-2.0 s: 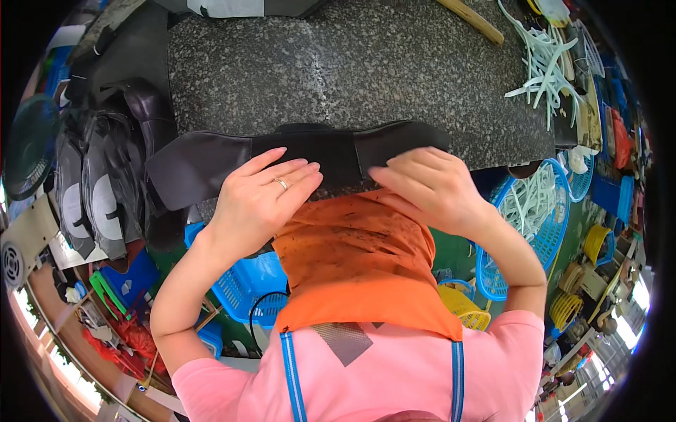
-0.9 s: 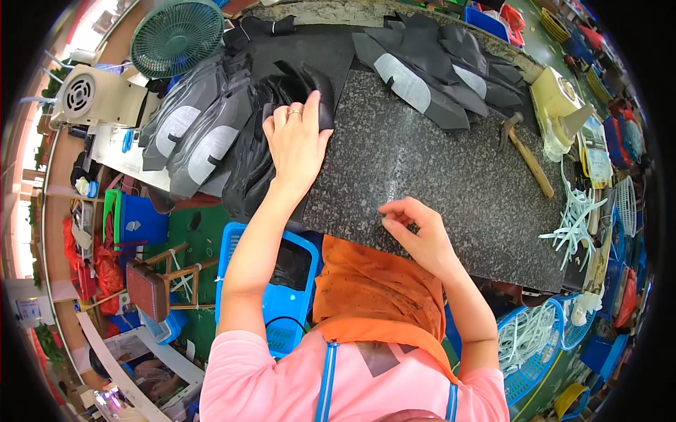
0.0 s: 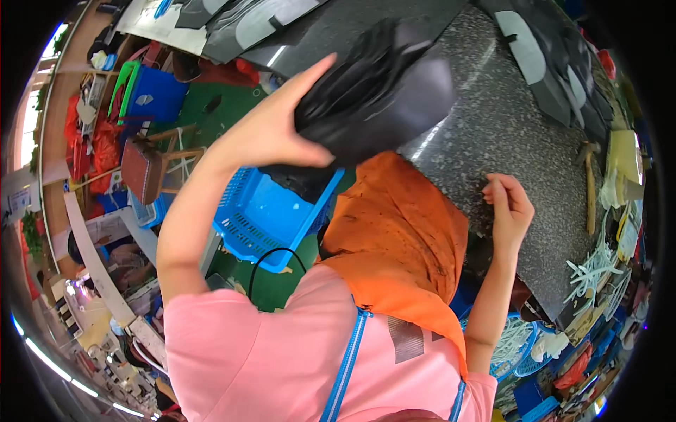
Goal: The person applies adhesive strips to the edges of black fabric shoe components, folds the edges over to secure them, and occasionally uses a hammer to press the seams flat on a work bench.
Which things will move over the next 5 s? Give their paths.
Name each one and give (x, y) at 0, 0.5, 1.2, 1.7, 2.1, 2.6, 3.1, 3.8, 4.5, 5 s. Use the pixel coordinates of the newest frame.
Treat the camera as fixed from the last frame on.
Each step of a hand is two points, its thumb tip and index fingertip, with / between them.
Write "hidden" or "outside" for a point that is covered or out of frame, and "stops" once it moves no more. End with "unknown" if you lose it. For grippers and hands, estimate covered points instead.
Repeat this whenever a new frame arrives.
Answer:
stack of folded black shoe pieces: (361, 90) (251, 232) (264, 216) hidden hidden hidden hidden hidden hidden (339, 185)
black shoe piece with grey lining: (530, 51) (530, 51) (530, 51) (525, 46) (501, 120) (481, 180) (475, 182) (475, 182) (475, 182) (467, 187)
white adhesive strip: hidden hidden hidden hidden hidden hidden (537, 212) (534, 213) (470, 195) (470, 191)
white adhesive strip: hidden hidden hidden hidden hidden hidden hidden (540, 227) (570, 242) (570, 242)
left hand: (323, 160)/(333, 59) (242, 255)/(263, 222) (290, 220)/(297, 210) (503, 28)/(534, 42) (474, 137)/(504, 134) (451, 230)/(484, 225) (538, 208)/(540, 201) (496, 204)/(501, 203) (424, 157)/(428, 154) (426, 205)/(446, 177)
right hand: (493, 182)/(487, 177) (508, 175)/(503, 167) (476, 169)/(478, 169) (518, 208)/(519, 208) (598, 239)/(602, 244) (599, 254)/(601, 251) (530, 220)/(536, 214) (573, 236)/(566, 237) (483, 218)/(494, 221) (499, 207)/(504, 217)

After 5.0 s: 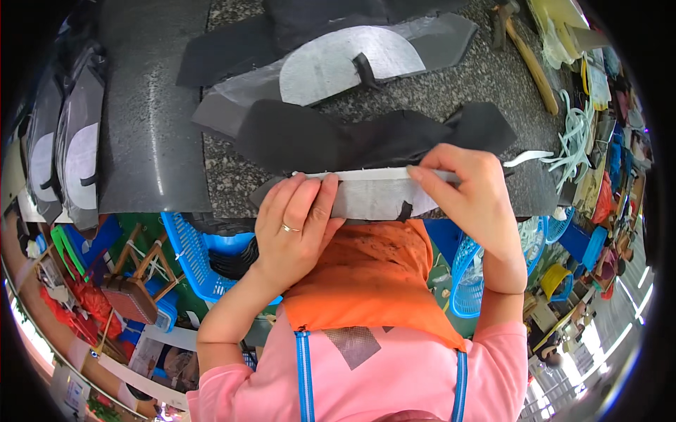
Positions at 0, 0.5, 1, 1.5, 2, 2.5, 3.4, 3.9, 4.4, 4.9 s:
black shoe piece with grey lining: (368, 164) (370, 164) (380, 158) (377, 177) (378, 184) (372, 188) (385, 174) (388, 173) (381, 169) (389, 177)
white adhesive strip: (370, 174) (385, 172) (392, 166) (310, 173) (472, 201) (475, 192) hidden hidden hidden hidden
left hand: (335, 214)/(332, 181) (385, 218)/(399, 188) (393, 213)/(401, 183) (386, 224)/(390, 211) (308, 201)/(321, 179) (258, 202)/(274, 157) (386, 214)/(414, 187) (398, 213)/(419, 187) (410, 204)/(426, 188) (388, 196)/(387, 180)
right hand: (415, 174)/(429, 175) (459, 177)/(463, 174) (460, 157)/(484, 157) (387, 221)/(397, 216) (373, 227)/(354, 205) (374, 229)/(362, 210) (462, 200)/(452, 178) (463, 171)/(469, 154) (460, 180)/(475, 149) (413, 206)/(416, 185)

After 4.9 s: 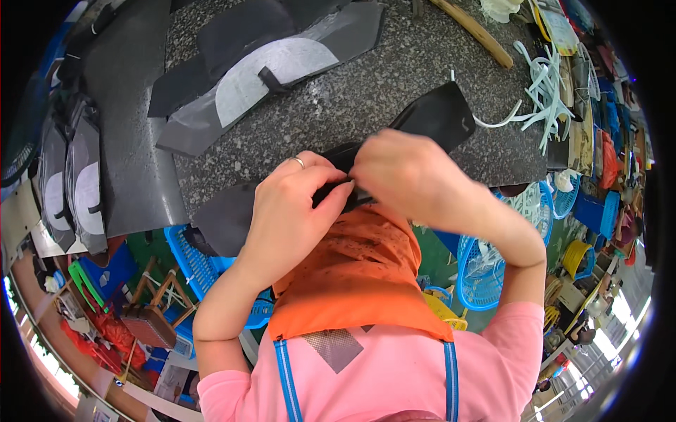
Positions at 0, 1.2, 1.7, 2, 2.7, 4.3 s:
black shoe piece with grey lining: (343, 171) (342, 170) (329, 133) (334, 134) (345, 136) (149, 140)
white adhesive strip: (486, 124) (486, 124) (486, 124) (486, 124) (486, 124) (463, 104)
left hand: (338, 187)/(336, 173) (304, 208)/(323, 177) (298, 176)/(309, 147) (306, 182)/(314, 154) (322, 176)/(332, 161) (161, 119)/(121, 94)
right hand: (366, 193)/(364, 172) (361, 209)/(367, 194) (329, 180)/(334, 159) (337, 174)/(332, 163) (362, 175)/(362, 162) (461, 101)/(470, 90)

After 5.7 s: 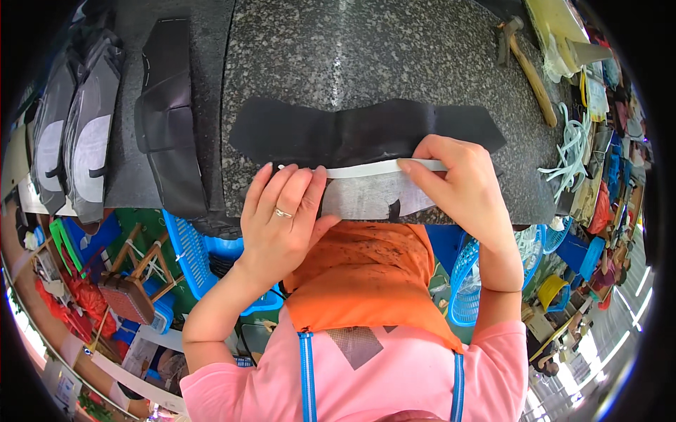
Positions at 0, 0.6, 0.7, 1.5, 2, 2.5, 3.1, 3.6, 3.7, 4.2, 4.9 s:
black shoe piece with grey lining: (364, 156) (368, 158) (366, 157) (379, 154) (367, 174) (371, 196) (356, 199) (373, 192) (376, 183) (380, 176) (380, 172)
white adhesive strip: (364, 169) (362, 171) (363, 169) (386, 164) (327, 181) (391, 179) (464, 180) (465, 159) (468, 148) hidden hidden
left hand: (323, 212)/(323, 172) (354, 224)/(367, 206) (372, 221)/(387, 190) (378, 215)/(392, 182) (379, 214)/(375, 202) (297, 209)/(302, 193) (250, 217)/(264, 180) (412, 204)/(421, 166) (408, 202)/(422, 171) (405, 202)/(414, 190) (404, 198)/(444, 163)
right hand: (406, 167)/(421, 164) (404, 172)/(420, 168) (411, 176)/(421, 171) (448, 163)/(464, 165) (389, 190)/(389, 168) (379, 233)/(352, 212) (367, 236)/(362, 219) (458, 213)/(458, 169) (456, 201)/(454, 161) (464, 167)/(470, 151) (460, 173)/(468, 162)

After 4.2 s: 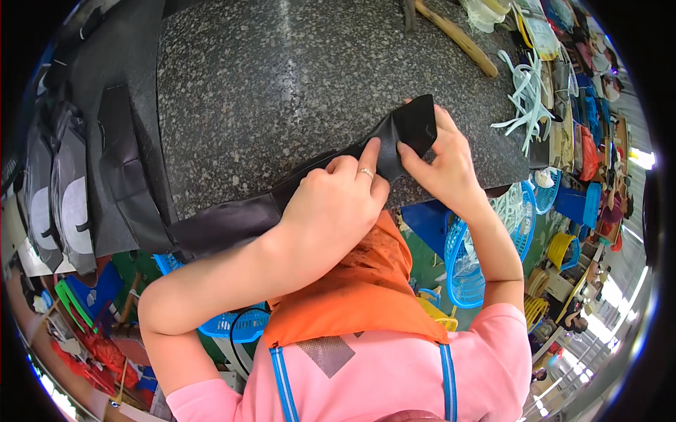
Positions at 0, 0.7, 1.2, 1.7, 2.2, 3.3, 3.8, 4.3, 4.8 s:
black shoe piece with grey lining: (317, 179) (316, 176) (322, 175) (318, 192) (325, 182) (317, 189) (331, 177) (329, 189) (155, 150)
left hand: (349, 198)/(354, 184) (348, 194)/(380, 149) (338, 195)/(375, 146) (344, 213)/(359, 183) (315, 204)/(316, 192) (245, 249)/(249, 215) (326, 213)/(334, 192) (270, 247)/(282, 224) (168, 200)/(108, 147)
right hand: (404, 147)/(406, 130) (402, 154)/(408, 141) (403, 154)/(410, 144) (410, 164)/(417, 135) (350, 187)/(349, 181) (360, 216)/(339, 199) (363, 213)/(355, 199) (356, 220)/(354, 212) (297, 145)/(304, 120)

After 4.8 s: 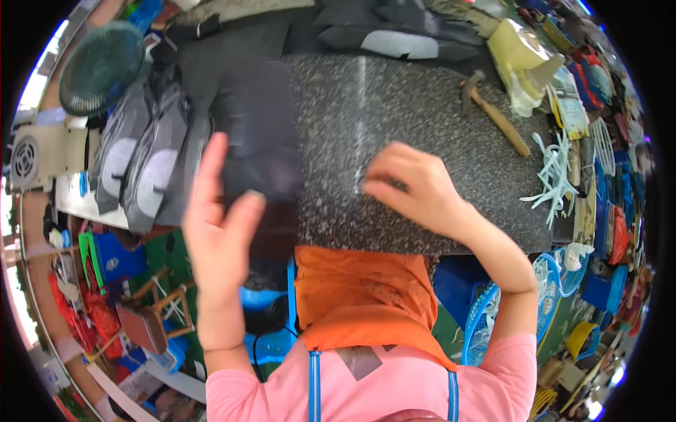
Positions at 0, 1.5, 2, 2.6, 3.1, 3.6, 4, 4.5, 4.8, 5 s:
black shoe piece with grey lining: (259, 158) (205, 155) stops
black shoe piece with grey lining: hidden (324, 102) (377, 192) (375, 213) (380, 204) (371, 210) (371, 210) (371, 210) (366, 216) (367, 218)
stack of black and grey shoe pieces: (399, 32) (355, 61) (366, 70) stops
white adhesive strip: hidden hidden hidden hidden (499, 193) (443, 225) (433, 187) (361, 230) (356, 228) (363, 226)
pile of pale adhesive strips: (555, 176) (555, 176) (555, 176) (555, 176) (555, 176) (529, 195) (545, 152) (532, 161) stops
left hand: (264, 197)/(225, 138) (315, 126)/(314, 82) (382, 218)/(397, 219) (351, 238)/(370, 217) (363, 252)/(376, 219) (419, 223)/(421, 221) (379, 206)/(381, 199) (307, 227)/(305, 226) (296, 223)/(288, 206) (327, 255)/(329, 226)
right hand: (369, 188)/(378, 171) (383, 104)/(369, 43) (390, 193)/(385, 154) (456, 161)/(459, 151) (488, 201)/(488, 191) (437, 228)/(443, 202) (519, 185)/(518, 153) (392, 237)/(406, 234) (395, 234)/(403, 231) (396, 223)/(407, 224)

